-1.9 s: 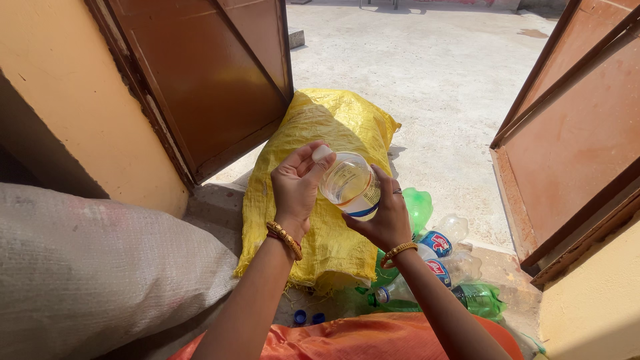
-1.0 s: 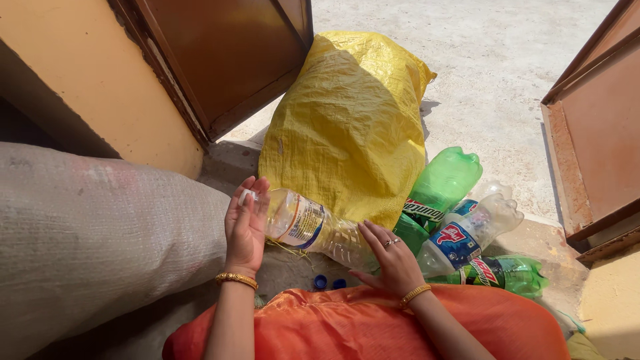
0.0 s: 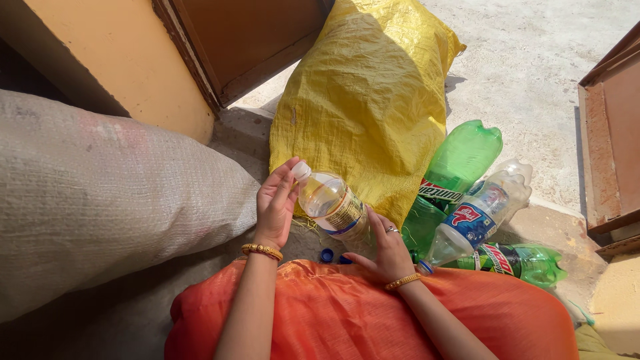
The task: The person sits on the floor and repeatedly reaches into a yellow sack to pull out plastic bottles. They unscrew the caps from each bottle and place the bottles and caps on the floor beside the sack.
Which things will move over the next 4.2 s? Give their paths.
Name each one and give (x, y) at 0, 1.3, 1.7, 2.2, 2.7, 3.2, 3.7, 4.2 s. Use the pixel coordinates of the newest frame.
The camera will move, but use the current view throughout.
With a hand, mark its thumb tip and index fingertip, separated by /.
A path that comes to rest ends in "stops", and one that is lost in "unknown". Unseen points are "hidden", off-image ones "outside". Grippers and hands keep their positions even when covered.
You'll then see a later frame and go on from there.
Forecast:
left hand: (289, 173)/(296, 159) (293, 173)/(290, 163) (292, 173)/(295, 160) (290, 173)/(296, 158) (289, 173)/(290, 168) (287, 172)/(286, 169) (286, 175)/(290, 169) (293, 175)/(296, 160)

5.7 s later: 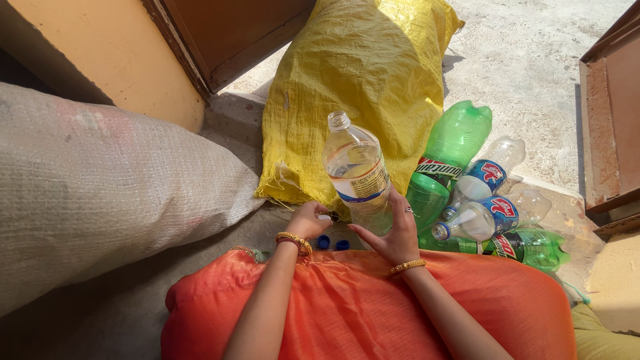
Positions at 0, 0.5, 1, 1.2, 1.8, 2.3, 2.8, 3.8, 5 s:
clear plastic bottle with white and blue label: (360, 178) (352, 178) (382, 186) (412, 186) (385, 200) (371, 194) (346, 225) (319, 223) (319, 223)
white bottle cap: (324, 217) (340, 227) stops
yellow woven sack: (354, 92) (354, 92) (354, 92) (354, 92) (354, 92) (354, 92) (354, 92) (354, 92) (376, 71)
left hand: (331, 222)/(323, 210) (304, 188)/(309, 152) (311, 176)/(318, 169) (352, 206)/(350, 188) (330, 221)/(338, 191) (339, 232)/(346, 178) (339, 235)/(340, 204) (347, 212)/(346, 202) (335, 145)/(340, 109)
right hand: (354, 227)/(387, 184) (356, 221)/(393, 180) (413, 196)/(407, 168) (443, 196)/(440, 158) (435, 193)/(463, 181) (383, 214)/(385, 212) (428, 197)/(457, 179) (365, 207)/(370, 183) (413, 145)/(418, 120)

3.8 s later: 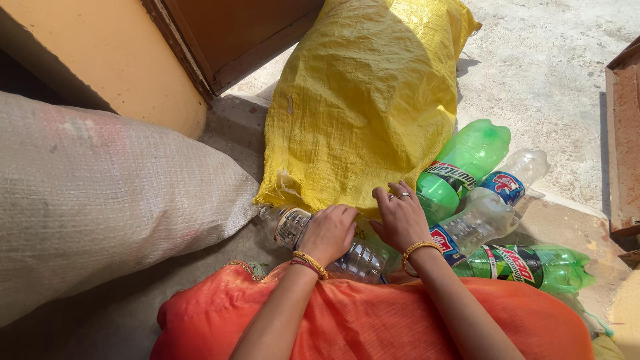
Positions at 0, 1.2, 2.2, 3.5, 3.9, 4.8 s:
yellow woven sack: (365, 104) (388, 78) (389, 67) (388, 71) (391, 73) (383, 80)
left hand: (353, 227)/(353, 216) (341, 156)/(347, 119) (359, 118)/(364, 99) (367, 70)/(370, 51) (347, 107)/(375, 87) (422, 148)/(405, 150)
right hand: (373, 222)/(378, 196) (424, 157)/(430, 130) (452, 112)/(434, 105) (423, 135)/(407, 92) (439, 118)/(425, 97) (428, 161)/(428, 104)

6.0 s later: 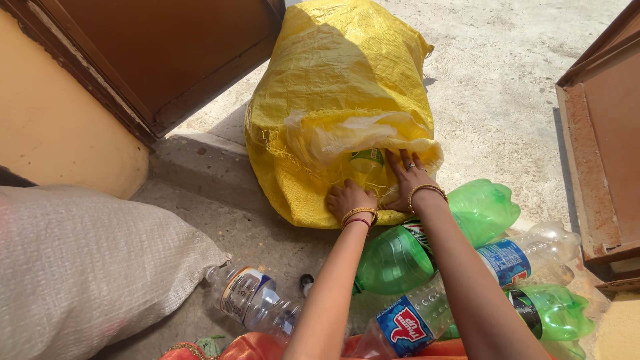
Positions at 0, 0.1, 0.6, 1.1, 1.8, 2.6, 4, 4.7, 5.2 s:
yellow woven sack: (342, 112) (340, 112) (341, 118) (328, 139) stops
clear Limca bottle with lime green label: (367, 162) (363, 163) (323, 197) (317, 246) (338, 287) (333, 281) (329, 279) (339, 271) (342, 276)
white bottle cap: hidden hidden (278, 219) (241, 225) (248, 270) (249, 276) (242, 264) (253, 266) (252, 271)
left hand: (369, 192)/(350, 187) (363, 193)/(344, 188) (294, 221)/(280, 205) (248, 230)/(247, 206) (251, 274)/(248, 257) (241, 259)/(245, 273) (239, 245)/(249, 267) (247, 252)/(255, 271) (242, 263)/(245, 273)
right hand: (385, 209)/(389, 148) (385, 209)/(388, 148) (375, 210)/(384, 164) (343, 287)/(362, 242) (358, 301)/(368, 263) (362, 295)/(360, 263) (364, 288)/(360, 270) (375, 281)/(374, 258) (373, 282)/(378, 266)

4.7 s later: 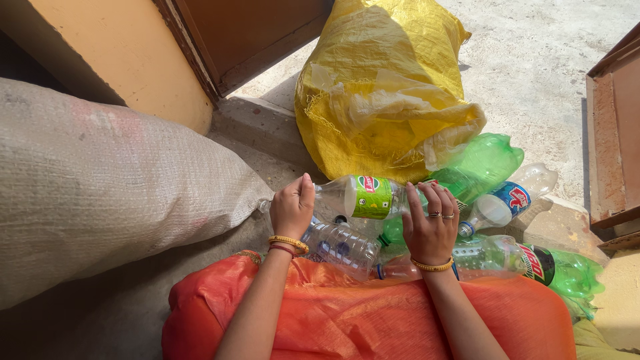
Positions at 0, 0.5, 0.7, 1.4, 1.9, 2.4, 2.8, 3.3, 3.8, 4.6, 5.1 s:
clear Limca bottle with lime green label: (378, 198) (382, 198) (395, 203) (397, 198) stops
white bottle cap: (309, 190) (311, 188) (326, 202) (330, 181) (330, 187) stops
left hand: (306, 176)/(309, 197) (307, 178)/(304, 192) (330, 192)/(321, 197) (329, 185)/(330, 166) (331, 186)/(328, 178) (333, 191)/(333, 174) (332, 194)/(332, 171) (330, 193)/(330, 169) (327, 187)/(321, 163) (331, 192)/(333, 175) (336, 197)/(337, 173)
right hand: (407, 209)/(409, 185) (405, 208)/(413, 190) (416, 208)/(423, 181) (417, 211)/(424, 182) (424, 210)/(426, 183) stops

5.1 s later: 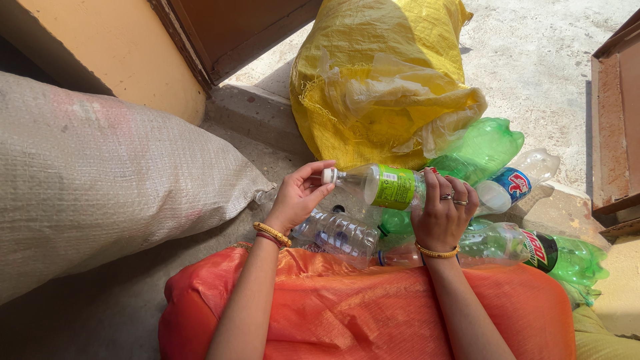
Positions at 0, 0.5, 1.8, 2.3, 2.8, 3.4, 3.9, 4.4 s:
clear Limca bottle with lime green label: (399, 188) (401, 188) (401, 187) (397, 185) (442, 173) (442, 194) (445, 208) (447, 214)
white bottle cap: (328, 176) (330, 173) (316, 188) (318, 198) (321, 209) stops
left hand: (333, 187)/(334, 162) (329, 180)/(329, 159) (328, 184)/(323, 179) (355, 196)/(355, 177) (396, 244)/(390, 187) (388, 241)/(402, 205) (380, 234)/(399, 202) (374, 219)/(379, 189)
right hand: (426, 197)/(427, 171) (426, 196)/(428, 171) (425, 196)/(429, 170) (402, 200)/(427, 167) (419, 196)/(457, 194) (412, 199)/(434, 185) (430, 197)/(445, 173) (421, 195)/(434, 178)

